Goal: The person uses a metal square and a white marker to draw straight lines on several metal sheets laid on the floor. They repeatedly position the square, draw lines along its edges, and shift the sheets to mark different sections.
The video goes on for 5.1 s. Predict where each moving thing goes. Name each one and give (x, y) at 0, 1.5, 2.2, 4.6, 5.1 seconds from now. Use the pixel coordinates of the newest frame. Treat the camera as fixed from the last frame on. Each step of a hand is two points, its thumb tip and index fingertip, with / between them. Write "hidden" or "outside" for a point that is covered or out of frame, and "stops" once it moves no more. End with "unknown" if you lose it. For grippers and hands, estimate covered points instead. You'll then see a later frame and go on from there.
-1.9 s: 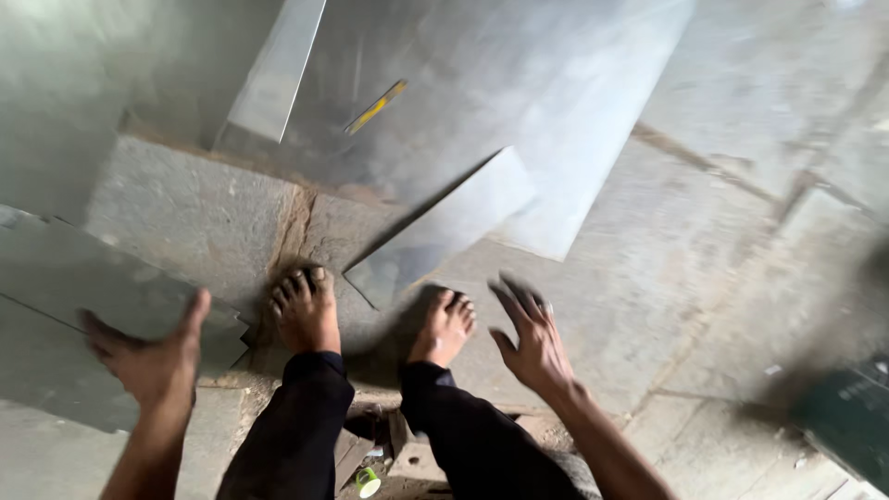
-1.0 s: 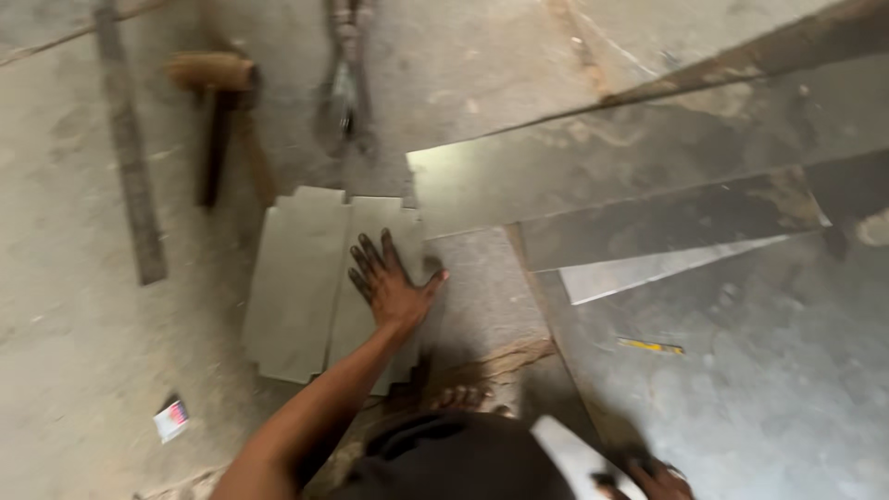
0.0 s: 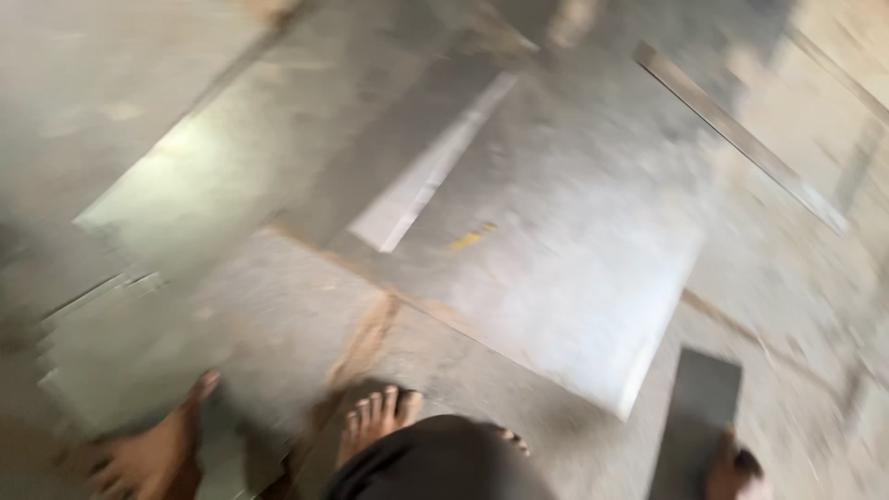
yellow marking tool: (472, 237) (499, 278) (589, 356) (497, 298) (511, 330)
L-shaped metal square: (743, 139) (743, 139) (743, 139) hidden (632, 218)
dark metal sheet with rusty edge: (396, 146) (396, 146) (396, 146) (531, 273) (522, 328)
long light metal sheet: (271, 132) (271, 132) outside hidden (399, 196)
notched metal plate: (139, 382) (17, 358) (17, 358) hidden hidden
left hand: (334, 398)/(282, 387) (359, 382)/(352, 356) (330, 99)/(270, 32) unknown
right hand: (716, 415)/(709, 424) (509, 284)/(501, 274) (599, 378)/(599, 357) (546, 289)/(559, 275) (532, 299)/(533, 281)

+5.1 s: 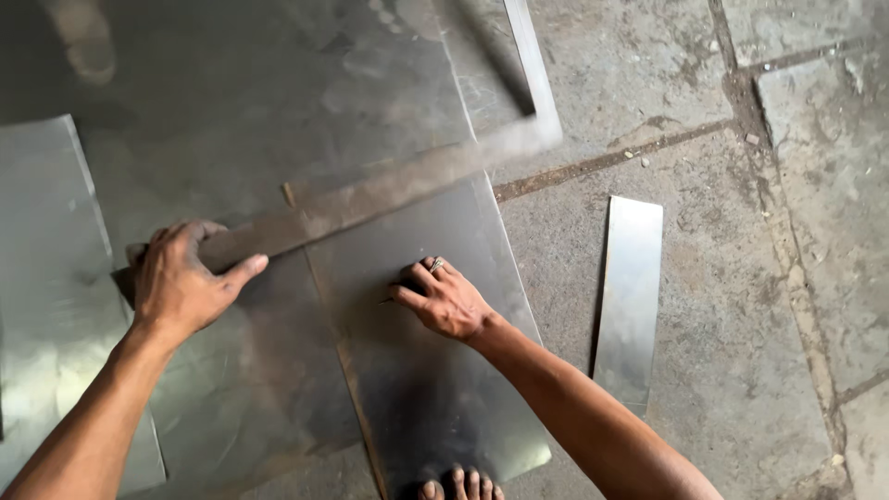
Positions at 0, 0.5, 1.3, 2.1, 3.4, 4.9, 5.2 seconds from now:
yellow marking tool: (428, 318) (464, 337) (464, 251) (496, 324) (463, 318) (405, 256) (387, 253)
L-shaped metal square: (354, 203) (345, 214) (335, 249) (339, 267) (337, 252) (261, 251) (257, 249)
dark metal sheet with rusty edge: (417, 340) (398, 320) (383, 292) stops
left hand: (263, 258)/(221, 233) (223, 269)/(201, 239) (194, 317)/(185, 296) (170, 336)/(161, 319) (195, 315)/(180, 290) (227, 292)/(213, 255) (242, 287)/(230, 247)
right hand: (404, 304)/(388, 291) (482, 345)/(473, 324) (465, 256)/(468, 234) (503, 319)/(498, 316) (445, 324)/(444, 317) (406, 260)/(399, 231) (389, 255)/(389, 240)

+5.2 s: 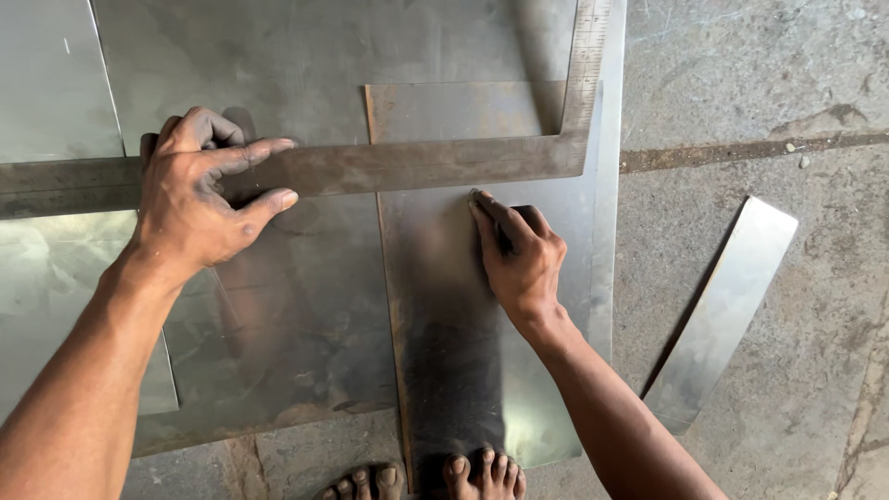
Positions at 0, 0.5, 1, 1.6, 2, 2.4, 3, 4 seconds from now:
yellow marking tool: (476, 206) hidden hidden hidden hidden (441, 361) hidden hidden
L-shaped metal square: (326, 169) (320, 171) (317, 156) (313, 167) (387, 267) (395, 263) stops
dark metal sheet with rusty edge: (486, 278) (486, 278) (486, 278) (483, 332) (505, 173) (475, 158) stops
left hand: (292, 203)/(285, 151) (298, 202)/(290, 152) (298, 188)/(292, 136) (291, 202)/(267, 151) (395, 288)/(373, 248) (389, 285)/(381, 245) (385, 290)/(377, 249) (395, 291)/(392, 244)
right hand: (478, 209)/(483, 191) (480, 255)/(500, 237) (450, 203)/(450, 187) (445, 425)/(477, 345) (420, 359)/(426, 296) (442, 376)/(439, 333) (521, 319)/(514, 303) (500, 385)/(507, 352)

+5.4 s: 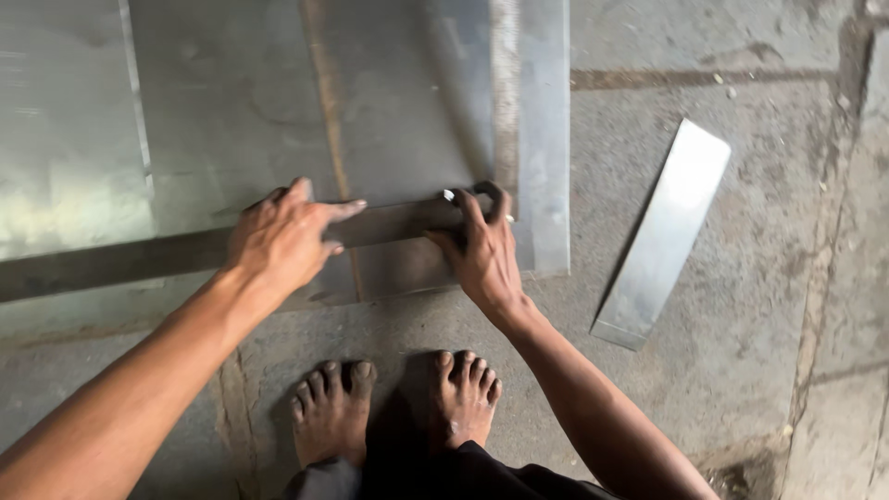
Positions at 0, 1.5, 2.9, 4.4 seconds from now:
yellow marking tool: (456, 199) hidden (533, 367) hidden
L-shaped metal square: (333, 229) (262, 225) (456, 168) (380, 173)
dark metal sheet with rusty edge: (417, 104) (417, 104) (504, 195) (436, 113)
left hand: (336, 247)/(359, 203) (348, 221)/(373, 184) (466, 141)/(416, 133) (163, 8)/outside
right hand: (437, 230)/(458, 188) (424, 245)/(419, 227) (488, 386)/(530, 342) (486, 372)/(520, 358)

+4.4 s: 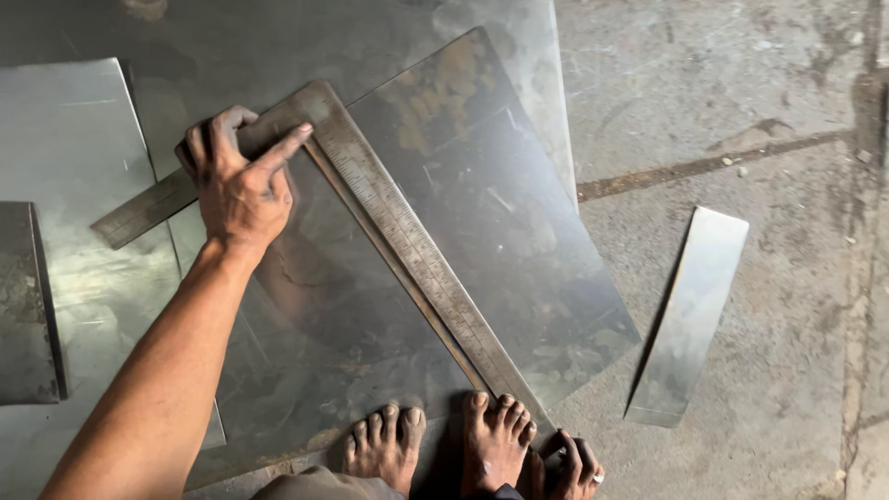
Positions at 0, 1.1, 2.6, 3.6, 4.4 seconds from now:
L-shaped metal square: (424, 264) (387, 233) (421, 228) (439, 237) (420, 214)
left hand: (272, 159)/(306, 135) (291, 174)/(331, 157) (353, 145)/(328, 89) (303, 116)/(343, 87) (312, 101)/(332, 77)
right hand: (533, 453)/(566, 435) (525, 450)/(557, 423) (572, 463)/(573, 422) (540, 432)/(572, 415) (541, 427)/(570, 400)

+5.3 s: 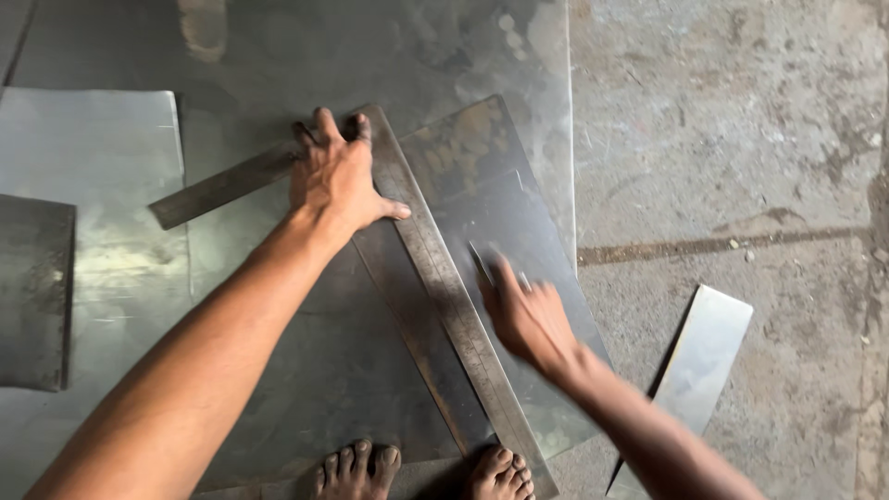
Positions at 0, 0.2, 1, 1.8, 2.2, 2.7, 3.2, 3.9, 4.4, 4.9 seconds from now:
yellow marking tool: (481, 264) (505, 271) (597, 295) (548, 491) (548, 494) (546, 499) (544, 494) (516, 231) (559, 314) (600, 391)
L-shaped metal square: (447, 294) (452, 285) (439, 272) (474, 271) (476, 261) (445, 252) (474, 261) (482, 256) (486, 248) (605, 266)
dark metal sheet with rusty edge: (479, 285) (479, 285) (495, 277) (421, 270) stops
left hand: (406, 218)/(358, 111) (403, 202)/(365, 94) (317, 157)/(315, 97) (412, 121)/(424, 95) (394, 120)/(436, 109) unknown
right hand: (487, 285)/(489, 251) (411, 158)/(401, 107) (587, 309)/(609, 305) (523, 491)/(559, 484) outside/(562, 493) (517, 498)/(559, 483) (519, 498)/(560, 483) (520, 254)/(524, 212) (574, 444)/(550, 388) (573, 392)/(628, 362)

